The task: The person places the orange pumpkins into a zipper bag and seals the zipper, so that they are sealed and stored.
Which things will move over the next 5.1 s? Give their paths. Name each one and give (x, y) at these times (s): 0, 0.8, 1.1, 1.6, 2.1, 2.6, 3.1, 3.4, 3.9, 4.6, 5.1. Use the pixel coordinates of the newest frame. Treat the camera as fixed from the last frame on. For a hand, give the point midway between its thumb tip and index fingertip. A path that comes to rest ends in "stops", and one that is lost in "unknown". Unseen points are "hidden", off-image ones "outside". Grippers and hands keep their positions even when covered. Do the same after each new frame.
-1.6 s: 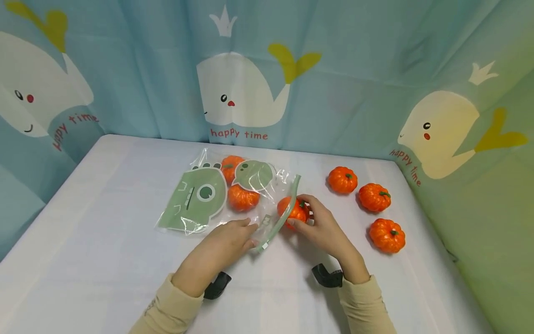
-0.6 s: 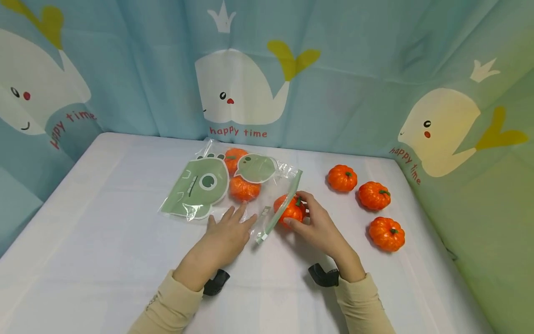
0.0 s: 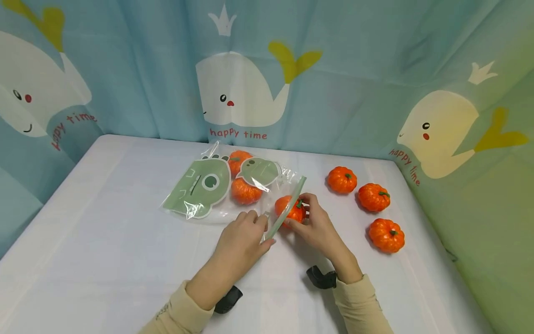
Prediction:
clear zipper bag with green dinosaur print: (235, 190) (235, 189) (235, 188) (234, 188) (234, 190) (233, 189) (231, 187) (230, 188) (229, 189) (226, 188) (217, 195)
small orange pumpkin: (290, 211) (285, 211) (284, 211) (285, 213) (280, 214) (275, 213) (272, 213) (270, 212) (269, 208) (264, 209) (260, 205)
left hand: (267, 236) (265, 235) (260, 232) (258, 233) (260, 229) (263, 226) (263, 225) (260, 226) (263, 226) (261, 221) (264, 225)
right hand: (293, 210) (287, 211) (287, 211) (286, 211) (286, 213) (281, 217) (284, 222) (280, 220) (278, 213) (276, 226) (272, 221)

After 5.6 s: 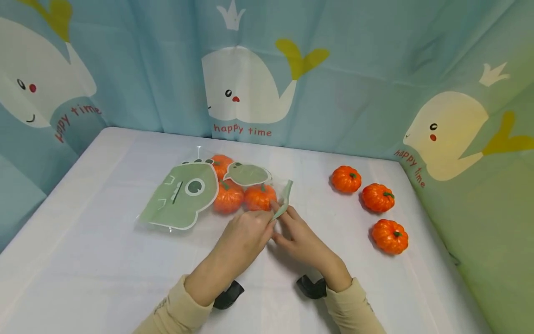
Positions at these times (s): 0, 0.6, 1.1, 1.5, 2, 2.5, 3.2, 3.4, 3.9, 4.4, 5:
clear zipper bag with green dinosaur print: (219, 194) (217, 207) (220, 211) (221, 209) (220, 204) (215, 198) (218, 203) stops
small orange pumpkin: (260, 199) (257, 195) (259, 198) (245, 196) stops
small orange pumpkin: (390, 237) (390, 237) (390, 237) (390, 237) (390, 237) (390, 237) (390, 230) (389, 229) (364, 226) (350, 223) (325, 213)
left hand: (271, 228) (279, 226) (276, 230) (278, 221) (270, 218) (263, 214) (286, 228) (283, 228) (271, 231) (268, 223) (271, 217)
right hand: (270, 219) (267, 223) (270, 216) (265, 226) (279, 225) (328, 208) (379, 223) (380, 222) (358, 216) (345, 218) (319, 212)

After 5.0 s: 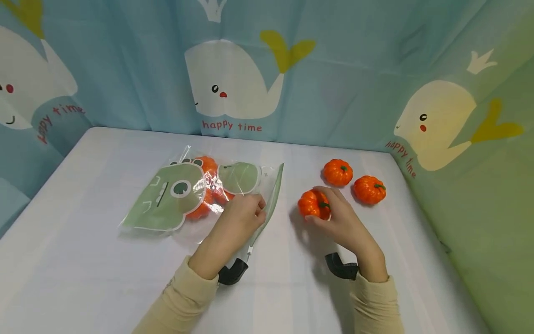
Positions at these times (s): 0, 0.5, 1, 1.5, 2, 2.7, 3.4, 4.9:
small orange pumpkin: (314, 206) (285, 210) (283, 216) (277, 213) (276, 214) (278, 215) (268, 213) (257, 195)
left hand: (261, 213) (262, 211) (254, 203) (260, 203) (264, 196) (260, 210) (262, 202) (271, 210)
right hand: (310, 206) (283, 210) (278, 215) (273, 214) (272, 216) (275, 214) (279, 219) (264, 226)

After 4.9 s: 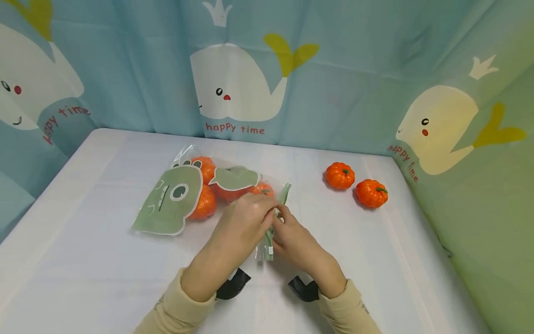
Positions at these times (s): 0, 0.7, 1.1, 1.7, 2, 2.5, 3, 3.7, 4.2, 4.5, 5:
clear zipper bag with green dinosaur print: (214, 202) (209, 200) (205, 204) (203, 202) (203, 203) (203, 204) stops
small orange pumpkin: (260, 197) (248, 197) (245, 201) stops
small orange pumpkin: (370, 194) (370, 194) (370, 194) (370, 194) (370, 194) (370, 194) (370, 194) (369, 195) (368, 194) (363, 195) (350, 199)
left hand: (274, 212) (271, 205) (274, 208) (265, 203) (263, 198) (263, 199) (260, 201) (259, 200) (259, 201) stops
right hand: (266, 227) (264, 224) (261, 228) (267, 227) (277, 225) (314, 209) (347, 198) (371, 191) (368, 191) (363, 193) (351, 194)

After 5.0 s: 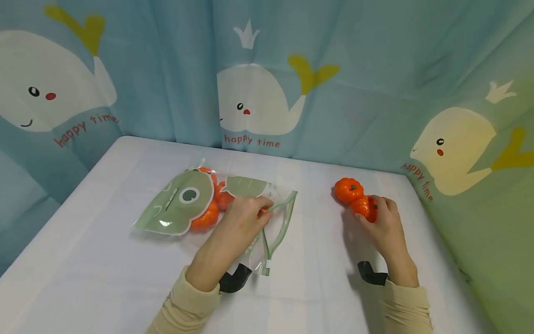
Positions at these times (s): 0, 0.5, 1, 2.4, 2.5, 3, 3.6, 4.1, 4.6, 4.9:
small orange pumpkin: (365, 210) (351, 208) (333, 210) (305, 233) (307, 234) (302, 228) (278, 235) (273, 236) (270, 236) (266, 237)
right hand: (365, 207) (352, 207) (331, 210) (301, 230) (303, 232) (299, 232) (277, 233) (273, 235) (279, 234) (278, 249)

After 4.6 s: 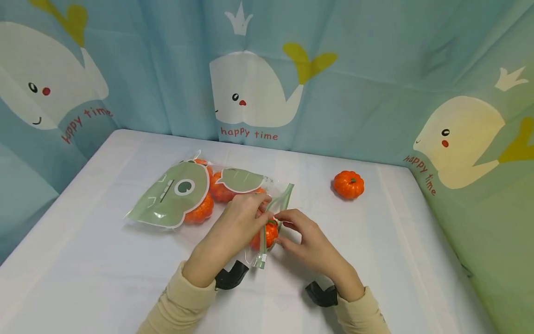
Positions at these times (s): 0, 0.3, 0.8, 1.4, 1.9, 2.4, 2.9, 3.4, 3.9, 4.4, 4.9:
small orange pumpkin: (264, 234) (261, 234) (246, 228) (232, 220) stops
small orange pumpkin: (348, 185) (348, 185) (348, 185) (348, 185) (348, 185) (348, 185) (348, 184) (346, 184) (346, 184) (342, 184) (330, 187)
left hand: (271, 207) (274, 211) (277, 214) stops
right hand: (275, 230) (274, 246) (268, 246) (265, 252) (291, 226) (324, 202) (343, 188) (342, 185) (342, 184) (336, 185) (330, 186)

